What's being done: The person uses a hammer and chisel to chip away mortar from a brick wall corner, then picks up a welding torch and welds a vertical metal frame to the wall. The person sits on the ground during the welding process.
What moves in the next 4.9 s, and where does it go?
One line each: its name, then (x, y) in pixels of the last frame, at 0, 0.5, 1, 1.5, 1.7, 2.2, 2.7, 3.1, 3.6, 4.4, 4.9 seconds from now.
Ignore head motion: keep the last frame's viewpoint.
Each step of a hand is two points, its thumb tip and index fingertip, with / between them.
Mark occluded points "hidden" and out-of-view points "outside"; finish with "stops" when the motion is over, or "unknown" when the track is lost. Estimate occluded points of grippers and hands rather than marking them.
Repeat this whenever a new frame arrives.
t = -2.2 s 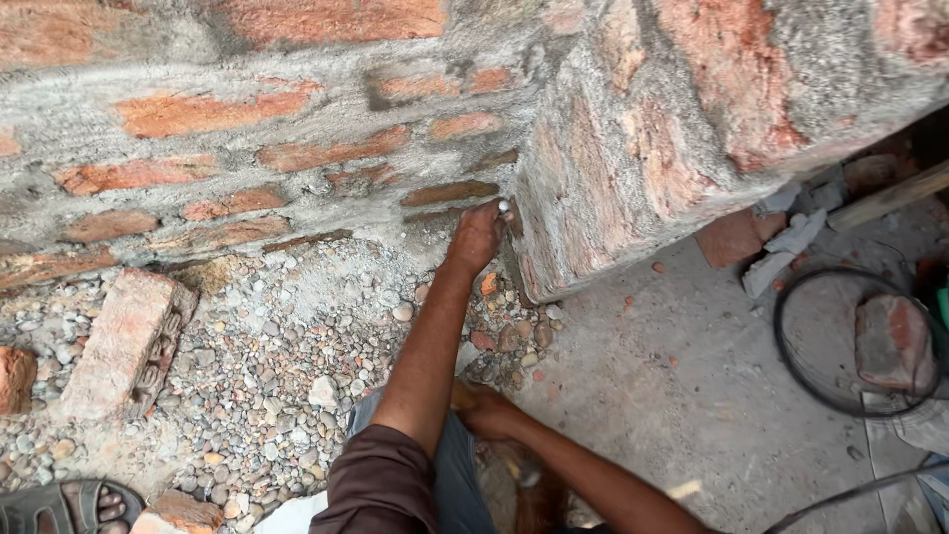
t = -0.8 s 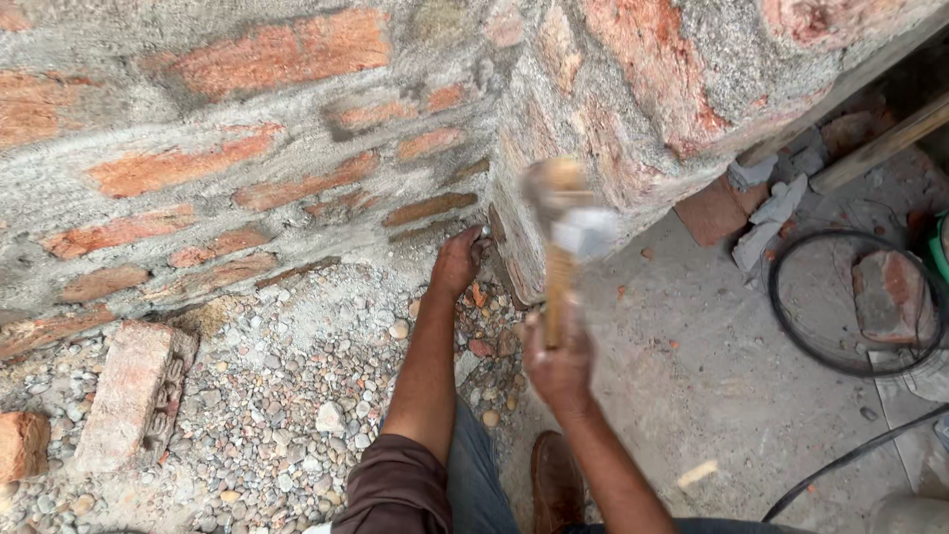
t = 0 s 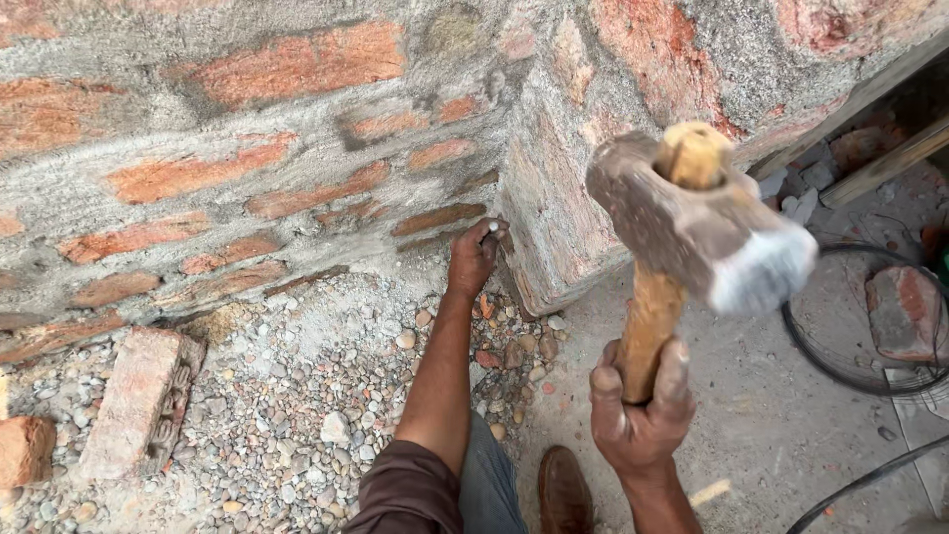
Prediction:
wooden-handled hammer: (679, 260) (536, 268) (499, 292) (669, 243) (612, 312) (605, 196) (471, 291) (491, 266) (555, 253) (501, 285) (491, 275)
steel chisel: (492, 230) (481, 232) (471, 234) (460, 236) (465, 241) (446, 232) (452, 229) (457, 226) (464, 222) hidden hidden
left hand: (494, 237)/(503, 228) (486, 255)/(497, 242) (480, 252)/(481, 231) (459, 237)/(463, 232) (463, 240)/(467, 232) (443, 238)/(449, 227) (464, 253)/(456, 234) (453, 251)/(458, 239) (461, 226)/(470, 217) (473, 247)/(472, 219) (475, 257)/(481, 257)
right hand: (601, 374)/(671, 348) (542, 356)/(563, 315) (513, 362)/(527, 311) (599, 350)/(643, 325) (538, 346)/(563, 337) (560, 329)/(604, 282) (496, 365)/(506, 312) (499, 336)/(514, 293) (553, 339)/(576, 292) (514, 347)/(527, 299) (503, 352)/(517, 307)

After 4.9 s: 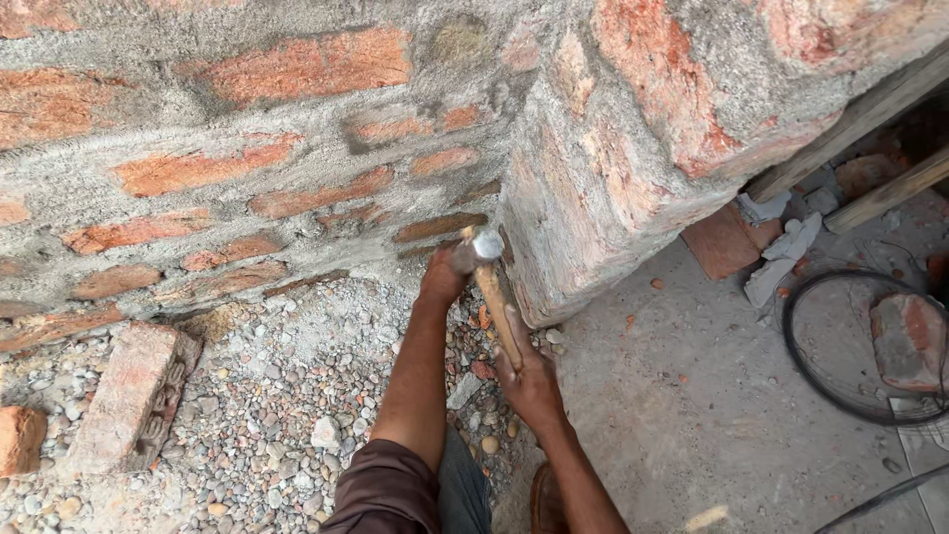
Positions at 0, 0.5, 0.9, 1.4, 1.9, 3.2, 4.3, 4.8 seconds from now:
wooden-handled hammer: (488, 279) (551, 386) (590, 405) stops
steel chisel: hidden (449, 265) (389, 240) (298, 335) (300, 315) (334, 302) (326, 298) (404, 263)
left hand: (475, 263)/(481, 263) (459, 260)/(460, 251) (400, 236)/(404, 240) (261, 303)/(291, 334) (306, 287)/(324, 320) (344, 275)/(349, 316) (339, 278)/(348, 315) (423, 272)/(417, 274)
right hand: (499, 358)/(514, 313) (579, 409)/(584, 387) (495, 351)/(506, 332) (449, 278)/(473, 244) (447, 290)/(479, 260) (447, 297)/(482, 259) (453, 331)/(476, 305) (551, 483)/(521, 450)

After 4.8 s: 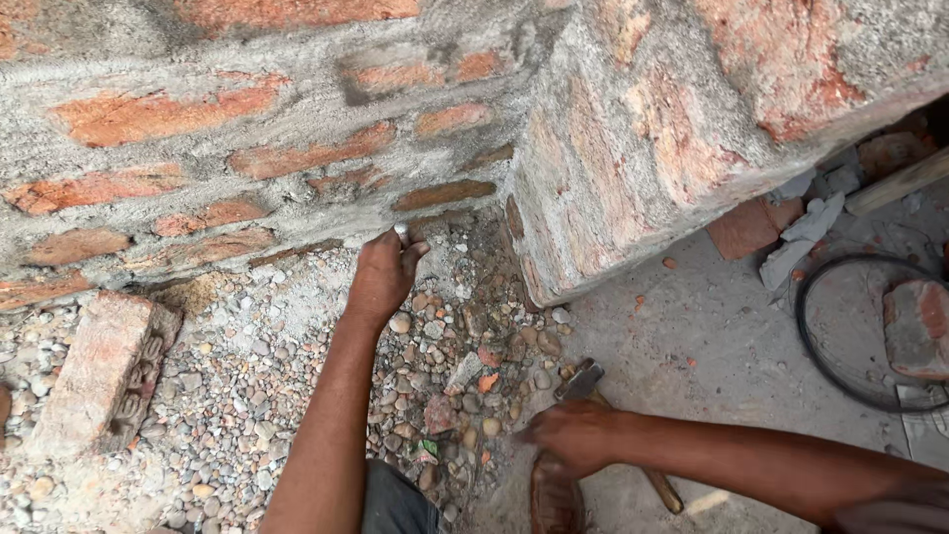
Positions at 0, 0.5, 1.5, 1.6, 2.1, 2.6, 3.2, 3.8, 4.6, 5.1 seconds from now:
wooden-handled hammer: (596, 400) (591, 397) (542, 432) (530, 443) (502, 376) (511, 397) (554, 379) (547, 298) (548, 421) (562, 413)
steel chisel: (403, 239) (456, 260) (472, 310) (472, 310) (466, 285) (471, 291) (473, 238) (478, 240) (444, 241) (523, 287)
left hand: (424, 249)/(417, 251) (477, 264)/(476, 262) (463, 329)/(487, 328) (458, 322)/(489, 317) (461, 321)/(484, 317) (465, 326)/(486, 325) (475, 232)/(488, 229) (480, 238)/(491, 235) (444, 232)/(445, 241) (507, 306)/(535, 291)
right hand: (553, 476)/(522, 440) (608, 431)/(620, 412) (561, 435)/(562, 414) (541, 419)/(544, 411) (530, 405)/(528, 389) (535, 416)/(539, 409) (558, 416)/(560, 404) (528, 333)/(534, 345) (562, 457)/(563, 448) (571, 440)/(571, 438)

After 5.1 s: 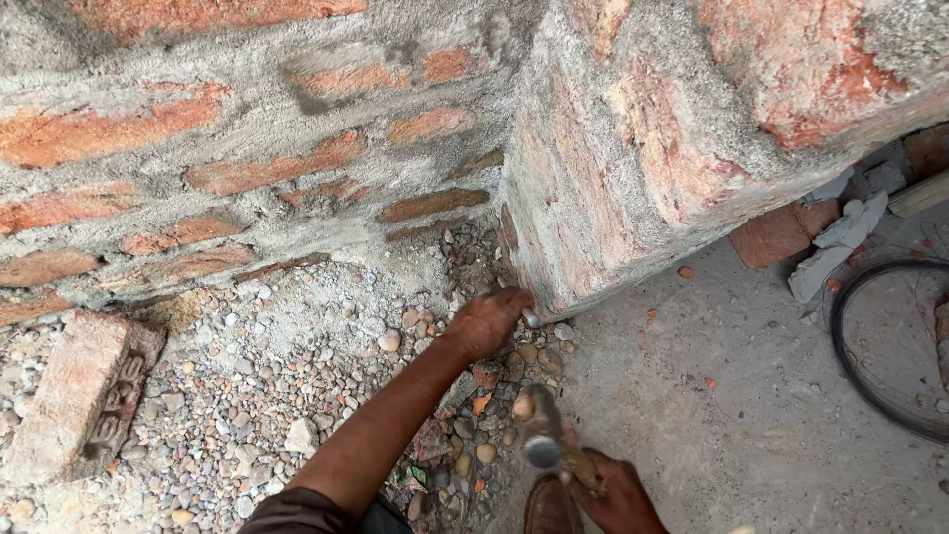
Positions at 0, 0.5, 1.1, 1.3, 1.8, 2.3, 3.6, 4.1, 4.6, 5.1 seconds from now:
wooden-handled hammer: (555, 442) (566, 402) (528, 448) (548, 461) (538, 442) (495, 330) (538, 251) (513, 338) (512, 347) (454, 292)
steel chisel: (516, 301) (498, 319) (493, 313) (485, 291) (456, 255) hidden hidden (462, 261) (429, 243) (437, 252)
left hand: (498, 322)/(529, 306) (500, 328)/(510, 315) (496, 341)/(507, 322) (488, 306)/(499, 296) (463, 255)/(477, 239) (474, 287)/(487, 268) (489, 246)/(485, 228) (471, 248)/(475, 243) (430, 238)/(439, 233) (456, 248)/(461, 239)
right hand: (565, 471)/(567, 467) (554, 430)/(559, 436) (553, 478)/(565, 473) (568, 493)/(576, 487) (554, 482)/(556, 476) (499, 363)/(504, 370) (520, 324)/(530, 281) (503, 407)/(514, 365) (495, 420)/(506, 375) (458, 361)/(435, 319)

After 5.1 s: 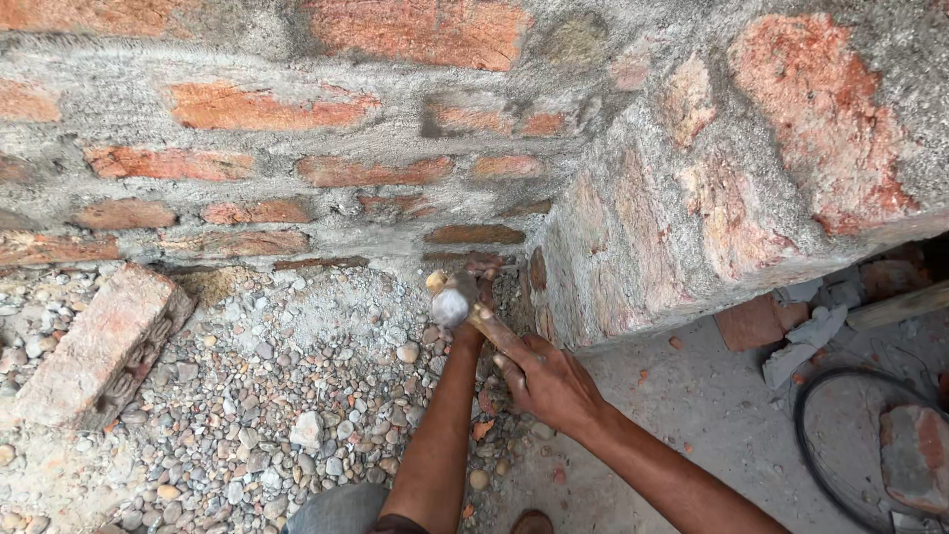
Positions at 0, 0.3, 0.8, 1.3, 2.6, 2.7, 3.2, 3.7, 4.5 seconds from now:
wooden-handled hammer: (474, 314) (460, 368) (507, 393) (504, 380) (525, 418) (531, 445) stops
steel chisel: (475, 273) (477, 279) (498, 300) (482, 280) (492, 251) (503, 254) (371, 399) (414, 362) (382, 346)
left hand: (492, 273)/(498, 265) (499, 280)/(505, 268) (505, 293)/(513, 283) (494, 279)/(504, 271) (498, 263)/(493, 249) (503, 275)/(492, 257) (451, 307)/(458, 291) (478, 333)/(480, 327) (405, 326)/(423, 307)
right hand: (502, 366)/(489, 324) (510, 385)/(477, 362) (552, 441)/(535, 399) (548, 439)/(532, 399) (550, 423)/(548, 394) (533, 366)/(535, 340) (482, 277)/(500, 260) (491, 370)/(495, 353) (482, 315)/(496, 287)

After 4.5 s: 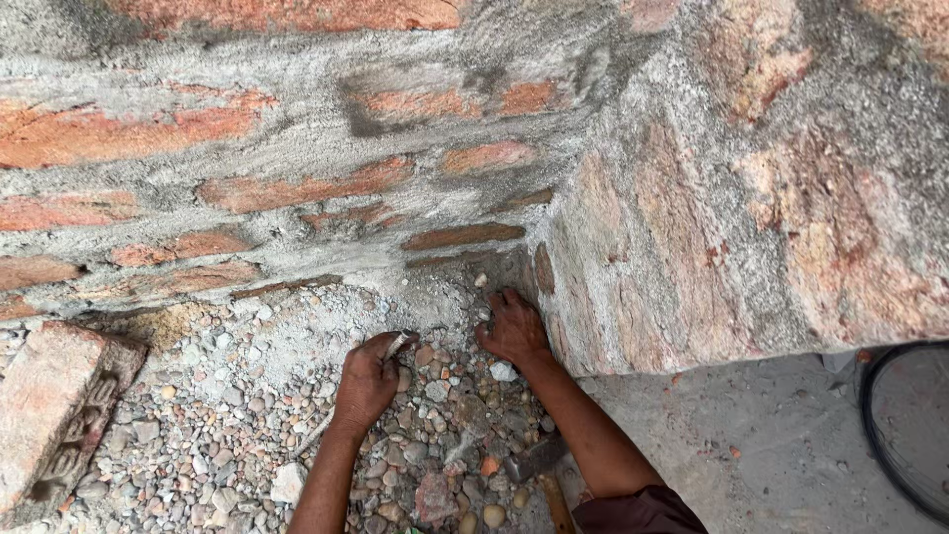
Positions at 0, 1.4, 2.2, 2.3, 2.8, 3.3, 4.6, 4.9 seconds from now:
steel chisel: (360, 389) (342, 379) (349, 389) (346, 392) (289, 371) (293, 372) (255, 388) (244, 419)
left hand: (387, 360)/(406, 335) (354, 366)/(377, 335) (365, 369)/(384, 344) (362, 370)/(380, 347) (296, 365)/(319, 346) (298, 364)/(318, 346) (269, 381)/(286, 365) (263, 401)/(286, 393)
right hand: (481, 326)/(495, 292) (476, 346)/(478, 338) (438, 449)/(437, 449) (439, 447)/(439, 457) (486, 313)/(495, 291) (478, 308)/(480, 293) (444, 479)/(440, 463) (486, 356)/(500, 329)

